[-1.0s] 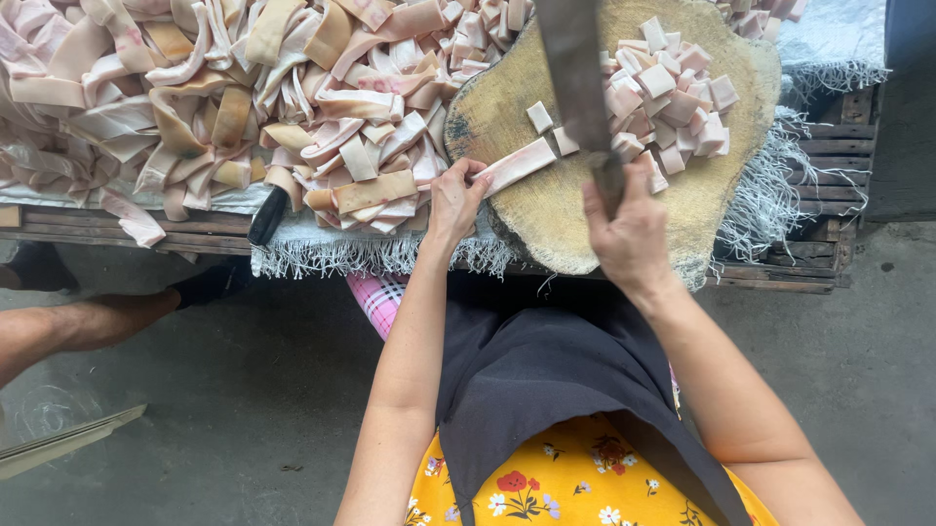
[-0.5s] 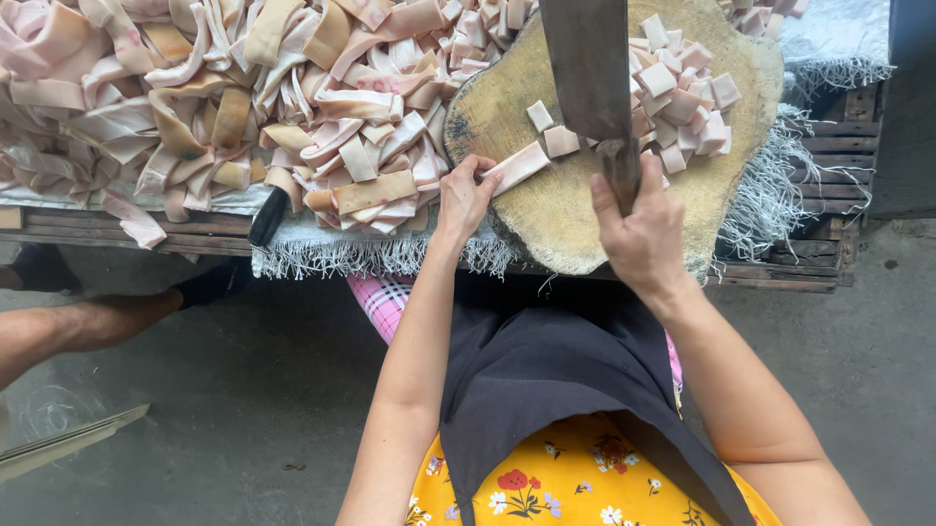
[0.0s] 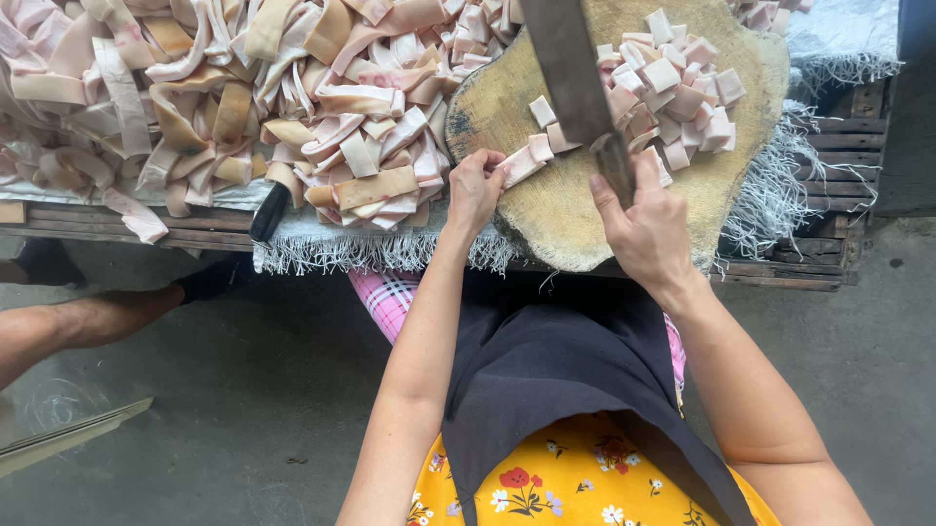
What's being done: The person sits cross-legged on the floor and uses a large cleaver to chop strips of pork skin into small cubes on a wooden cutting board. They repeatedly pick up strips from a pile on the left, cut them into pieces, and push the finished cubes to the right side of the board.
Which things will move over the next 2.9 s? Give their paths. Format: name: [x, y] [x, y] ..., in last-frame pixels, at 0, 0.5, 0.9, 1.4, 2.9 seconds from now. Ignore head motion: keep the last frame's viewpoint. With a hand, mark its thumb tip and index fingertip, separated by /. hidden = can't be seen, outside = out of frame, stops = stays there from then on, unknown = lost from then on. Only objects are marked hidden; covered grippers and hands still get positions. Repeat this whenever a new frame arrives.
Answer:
large cleaver with wooden handle: [573, 85] [555, 94] [516, 135] [550, 126] [604, 137]
left hand: [503, 169]/[499, 163] [507, 164]/[504, 162] [491, 159]/[487, 149] [462, 177]/[452, 152] [379, 173]/[372, 163]
right hand: [594, 186]/[616, 181] [587, 192]/[608, 185] [553, 214]/[579, 205] [585, 233]/[598, 227] [624, 216]/[653, 212]

